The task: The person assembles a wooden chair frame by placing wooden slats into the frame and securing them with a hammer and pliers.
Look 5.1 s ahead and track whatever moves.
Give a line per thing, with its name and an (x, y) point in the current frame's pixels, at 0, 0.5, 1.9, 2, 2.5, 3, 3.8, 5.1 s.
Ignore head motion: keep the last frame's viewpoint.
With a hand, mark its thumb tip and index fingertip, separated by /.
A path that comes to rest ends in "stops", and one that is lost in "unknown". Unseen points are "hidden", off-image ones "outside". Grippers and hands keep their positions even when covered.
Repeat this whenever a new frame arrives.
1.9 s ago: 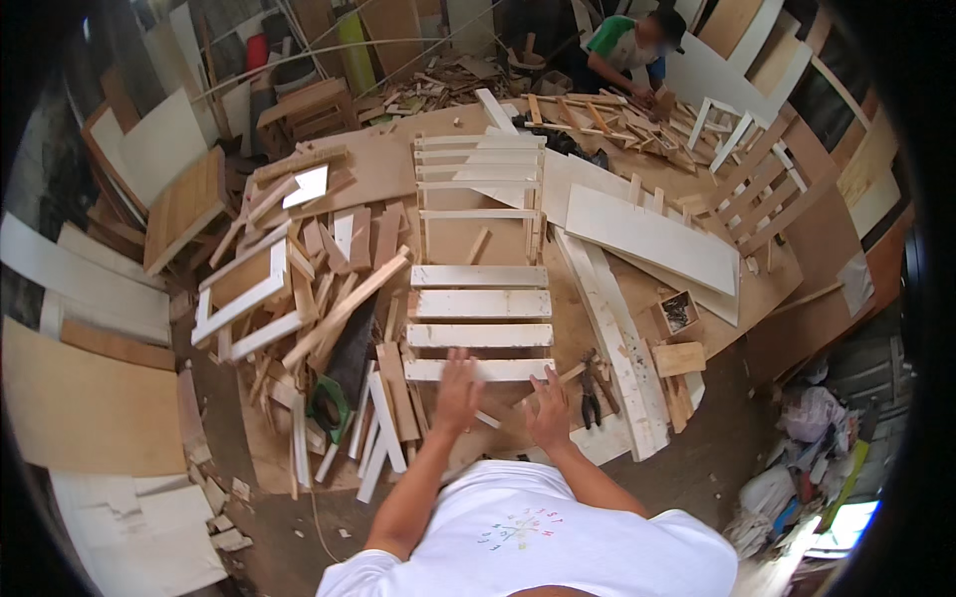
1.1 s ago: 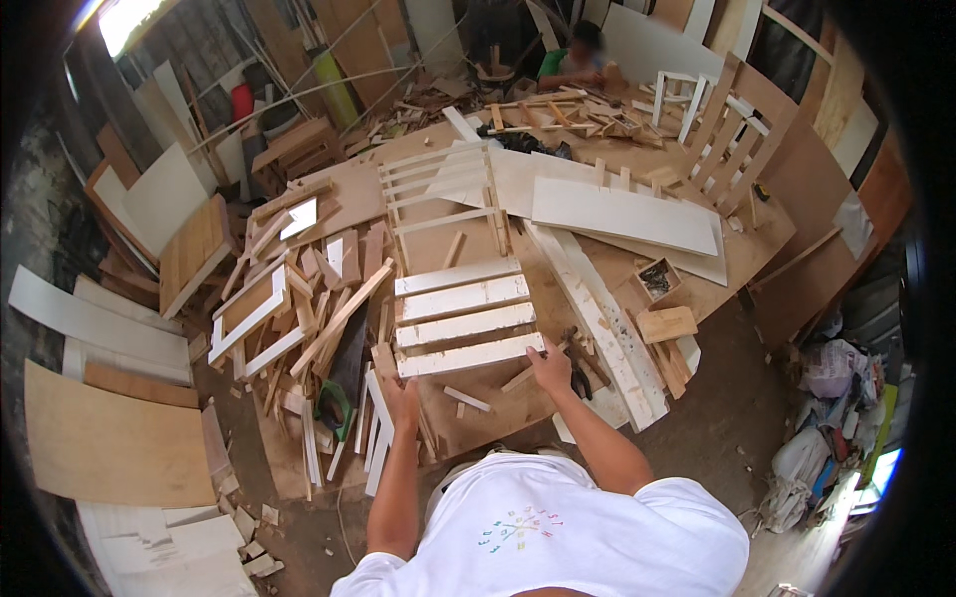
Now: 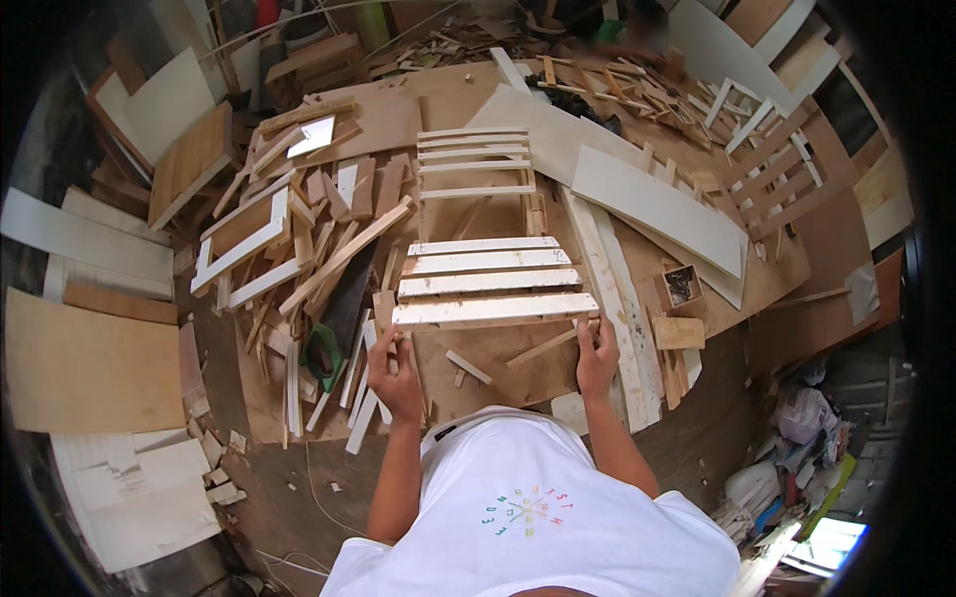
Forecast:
white slatted wooden chair frame: (481, 243) (480, 244) (479, 274) stops
thin white-faced wooden slat: hidden hidden hidden hidden (360, 396) (369, 379) (309, 391) (485, 253)
left hand: (405, 345)/(395, 327) (407, 332)/(394, 321) (455, 484)/(451, 471) (450, 493)/(447, 482) (416, 481)/(404, 470) (369, 411)/(360, 402) (290, 429)/(290, 419) (423, 264)/(417, 261)
right hand: (584, 325)/(594, 311) (587, 309)/(594, 302) (529, 417)/(541, 391) (519, 433)/(523, 411) (490, 451)/(488, 435) (432, 427)/(434, 412) (422, 405)/(425, 394) (535, 259)/(539, 250)

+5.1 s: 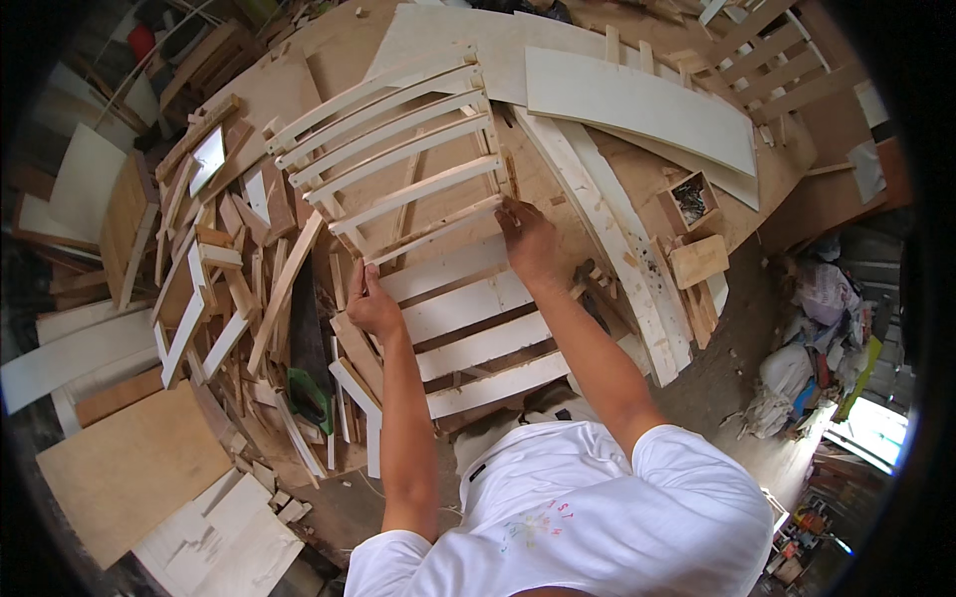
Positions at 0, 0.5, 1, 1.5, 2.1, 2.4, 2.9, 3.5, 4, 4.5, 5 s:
thin white-faced wooden slat: (436, 233) (430, 228) (427, 231) (426, 229) (429, 228) (429, 229) (424, 229) (350, 424) (360, 422) (331, 464) (318, 487)
short white and brown wooden slat: (330, 449) (330, 449) (330, 449) (330, 449) (330, 449) (330, 449) (330, 449) (330, 449) (326, 445) (292, 506) (315, 502)
left hand: (370, 265)/(363, 262) (363, 263)/(356, 260) (363, 273)/(359, 270) (366, 271)/(359, 267) (366, 267)/(360, 266) (367, 268)/(360, 266) (363, 260)/(356, 257) (342, 448)/(337, 444) (340, 448)/(329, 444) (312, 505)/(301, 503) (310, 507)/(293, 489)
right hand: (503, 214)/(504, 200) (502, 214)/(503, 205) (501, 221)/(501, 209) (503, 219)/(504, 209) (503, 216)/(505, 209) (503, 216)/(505, 209) (499, 206)/(501, 200) (386, 376)/(391, 365) (391, 383)/(399, 367) (358, 416)/(357, 415) (385, 424)/(378, 418)

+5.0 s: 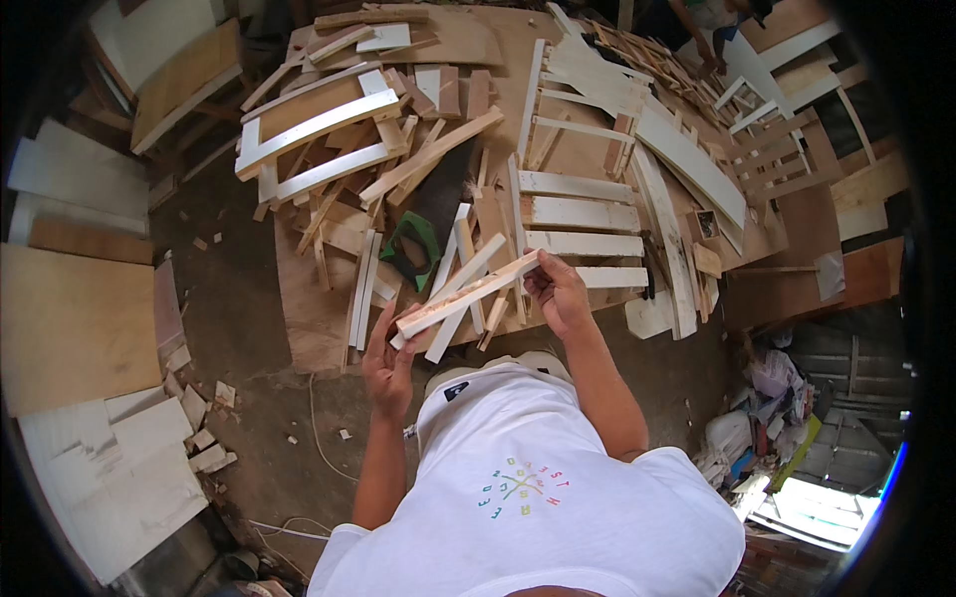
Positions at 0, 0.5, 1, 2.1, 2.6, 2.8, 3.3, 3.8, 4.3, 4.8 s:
thin white-faced wooden slat: (466, 291) (535, 321) (631, 389) (622, 418) (533, 358) (505, 339) (504, 332) (525, 348) (498, 334) (492, 313)
short white and brown wooden slat: (462, 304) (536, 330) (624, 386) (622, 419) (521, 368) (487, 345) (397, 284) stops
wide white wooden slat: (451, 327) (451, 327) (451, 327) (451, 327) (451, 327) (451, 327) (451, 327) (450, 300) (454, 308) (490, 284)
left hand: (410, 340)/(399, 308) (487, 359)/(506, 337) (579, 441)/(607, 417) (589, 475)/(592, 459) (508, 428)/(496, 398) (462, 400)/(459, 374) (422, 349)/(403, 327) (428, 349)/(413, 329) (412, 383)/(407, 357) (445, 359)/(444, 348)
right hand: (546, 253)/(530, 253) (592, 289)/(577, 286) (661, 350)/(651, 334) (644, 371)/(637, 363) (541, 331)/(526, 323) (521, 318)/(507, 311) (522, 312)/(511, 305) (541, 332)/(534, 323) (518, 317)/(506, 310) (491, 301)/(485, 299)

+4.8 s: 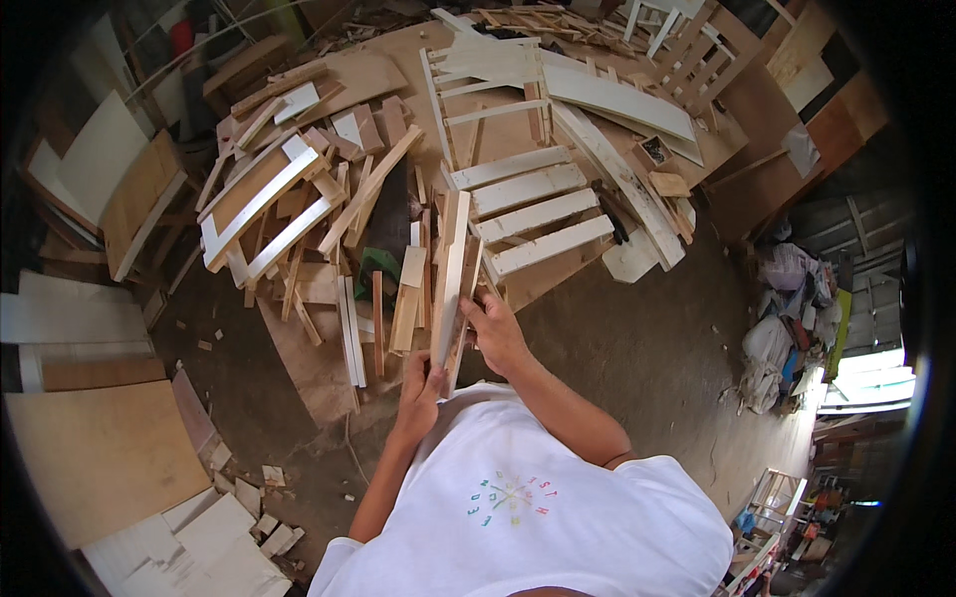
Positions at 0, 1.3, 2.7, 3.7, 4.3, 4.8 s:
thin white-faced wooden slat: (466, 310) (447, 284) stops
wide white wooden slat: (450, 284) (486, 266) (509, 138) stops
left hand: (437, 367)/(435, 358) (433, 311)/(424, 299) (447, 171)/(427, 174) (450, 167)/(430, 162) (445, 166)/(424, 159) (451, 161)/(431, 154)
right hand: (461, 300)/(457, 300) (537, 237)/(522, 234) (551, 144)/(556, 135) (546, 142)/(558, 130) stops

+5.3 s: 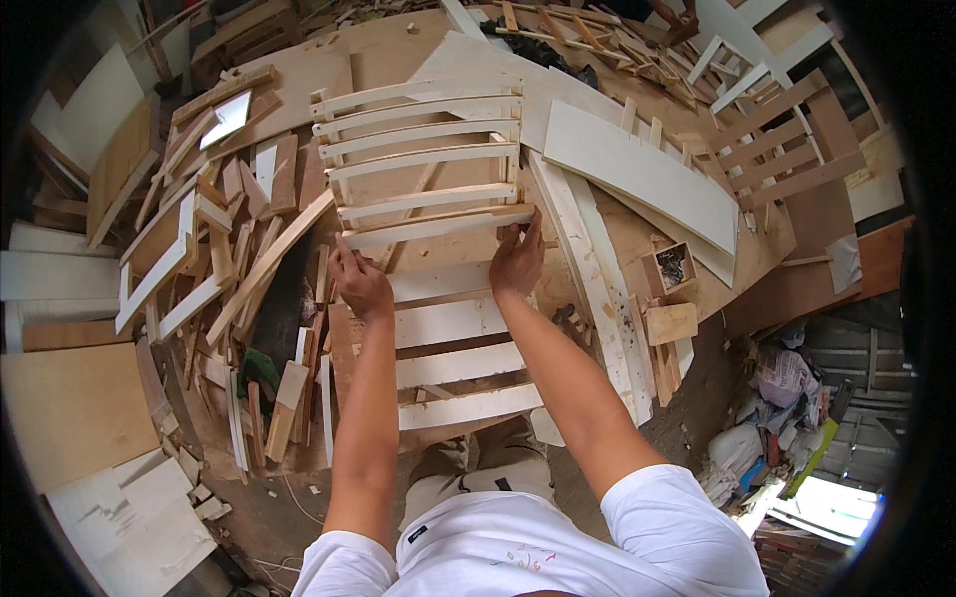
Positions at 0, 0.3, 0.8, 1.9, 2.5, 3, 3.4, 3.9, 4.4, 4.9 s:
wide white wooden slat: (438, 227) (438, 229) (431, 233) (428, 243) (384, 296) (281, 335) (285, 342) (282, 359) stops
left hand: (355, 255)/(337, 234) (356, 254)/(337, 233) (358, 249)/(331, 240) (352, 259)/(330, 256) (293, 333)/(294, 319) (230, 407)/(236, 397) (252, 399)/(241, 391) (321, 407)/(313, 389) (435, 366)/(427, 338) (427, 367)/(415, 337)
right hand: (513, 227)/(536, 210) (512, 227)/(534, 216) (508, 225)/(526, 218) (506, 232)/(523, 219) (513, 234)/(512, 226) (525, 256)/(517, 249) (483, 372)/(485, 361) (481, 423)/(480, 402) (470, 375)/(486, 340) (452, 388)/(463, 346)

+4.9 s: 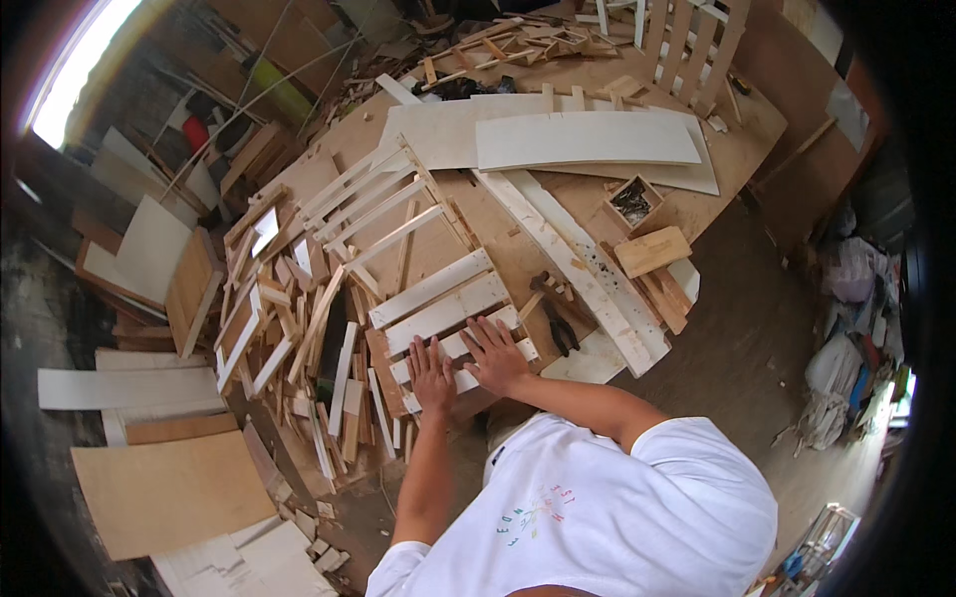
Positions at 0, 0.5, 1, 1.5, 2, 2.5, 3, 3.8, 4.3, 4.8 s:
left hand: (446, 357)/(431, 337) (496, 383)/(473, 364) (496, 376)/(483, 352) (503, 373)/(486, 352) (479, 388)/(457, 371) (481, 373)/(453, 355) (472, 416)/(458, 402) (490, 335)/(474, 316) stops
right hand: (466, 367)/(463, 332) (528, 338)/(522, 326) (547, 345)/(543, 317) (558, 343)/(549, 315) (528, 333)/(523, 310) (545, 322)/(544, 306) (530, 319)/(529, 303) (492, 261)/(494, 265) (493, 274)/(498, 267) (498, 268)/(505, 260)

